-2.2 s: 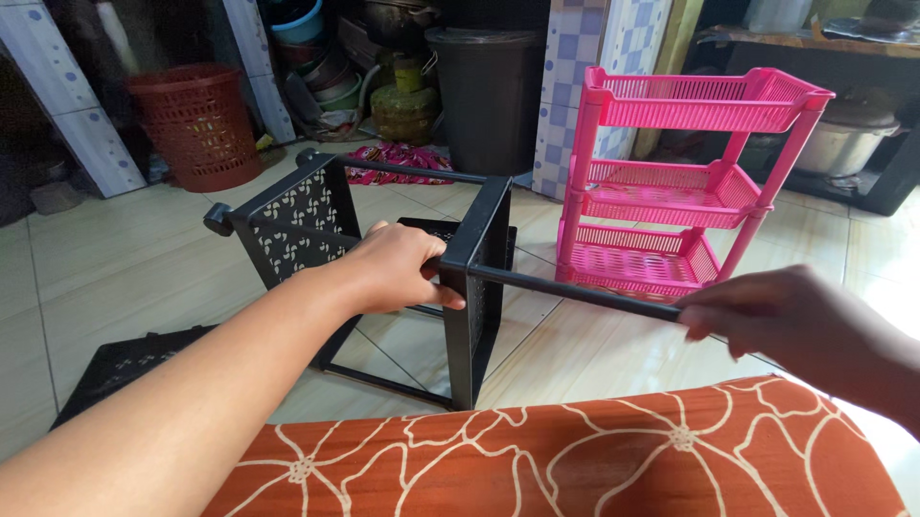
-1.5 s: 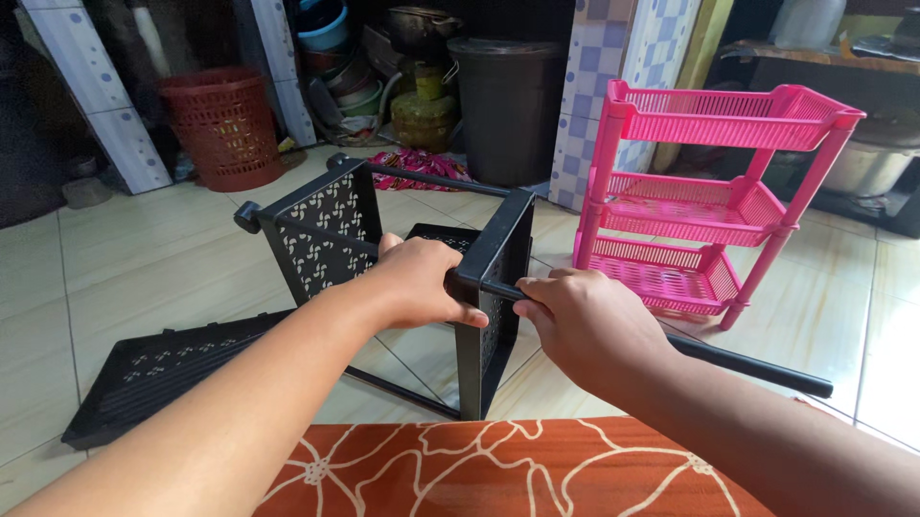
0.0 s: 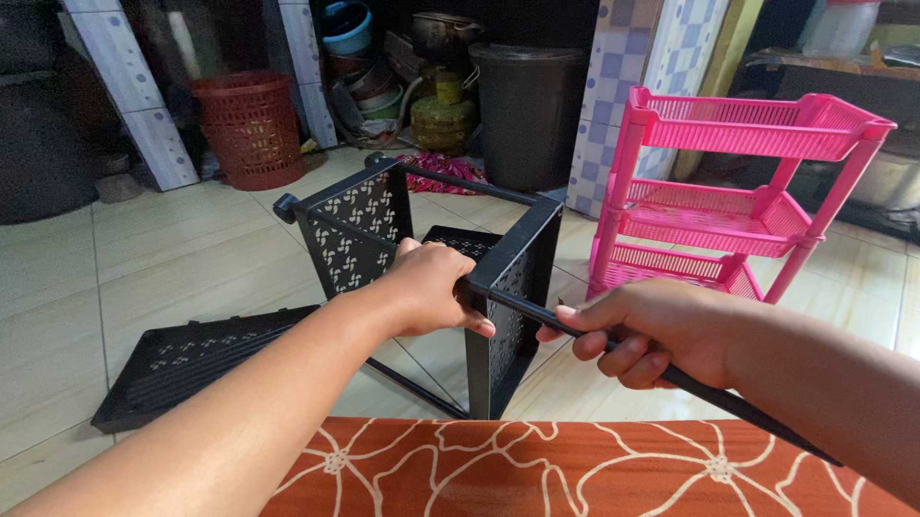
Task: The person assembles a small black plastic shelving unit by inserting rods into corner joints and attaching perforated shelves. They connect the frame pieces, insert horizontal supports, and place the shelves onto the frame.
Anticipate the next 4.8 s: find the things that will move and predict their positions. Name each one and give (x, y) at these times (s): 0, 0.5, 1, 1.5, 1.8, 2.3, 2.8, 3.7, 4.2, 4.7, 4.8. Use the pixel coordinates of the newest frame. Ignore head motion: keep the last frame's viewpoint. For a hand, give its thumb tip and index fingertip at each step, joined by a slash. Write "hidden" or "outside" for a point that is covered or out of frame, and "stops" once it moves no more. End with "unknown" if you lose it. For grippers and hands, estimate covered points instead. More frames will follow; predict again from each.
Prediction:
long black rod: (664, 372) (600, 335) (667, 381) (595, 336) (639, 371) (648, 369) (619, 361) (641, 384) (651, 389) (516, 311) (642, 388)
right hand: (569, 313)/(551, 341) (561, 340)/(566, 318) (570, 314)/(547, 347) (570, 344)/(569, 310) (573, 325)/(562, 359) (614, 375)/(620, 352) (620, 372)/(636, 388) (671, 393)/(663, 398) (634, 402)/(627, 363) (520, 326)/(534, 348) (526, 314)/(519, 342)

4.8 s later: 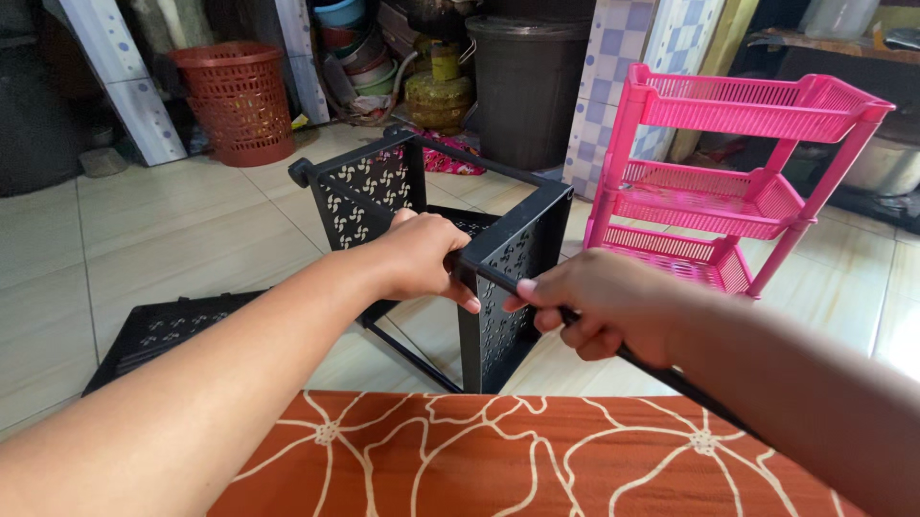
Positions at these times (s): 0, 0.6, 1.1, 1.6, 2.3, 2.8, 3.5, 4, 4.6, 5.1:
black plastic shelf frame: (477, 251) (476, 250) (473, 253) (475, 247) (481, 251) (462, 237) (426, 231) (421, 227) (424, 229) (429, 229)
long black rod: (640, 362) (556, 304) (637, 365) (639, 363) (569, 320) (607, 352) (549, 344) (548, 326) (549, 327) (561, 333)
black perforated shelf tray: (172, 330) (172, 330) (172, 330) (172, 330) (172, 330) (172, 330) (172, 330) (172, 330) (273, 342) (270, 346)
bunch of black rods: (151, 355) (151, 355) (151, 355) (151, 355) (151, 355) (151, 355) (151, 355) (151, 355) (288, 333) (331, 314)
left hand: (475, 317)/(453, 285) (473, 313)/(454, 288) (471, 320)/(455, 293) (492, 304)/(453, 274) (496, 309)/(463, 288) (454, 258)/(416, 195) (352, 350)/(327, 354) (355, 362)/(338, 369) (387, 363)/(370, 364) (309, 365)/(308, 364)
right hand: (525, 289)/(518, 317) (557, 321)/(568, 326) (556, 316)/(543, 333) (556, 301)/(551, 335) (576, 326)/(587, 340) (550, 295)/(533, 330) (501, 288)/(479, 320) (505, 280)/(489, 309) (500, 276)/(483, 310) (517, 285)/(497, 311)

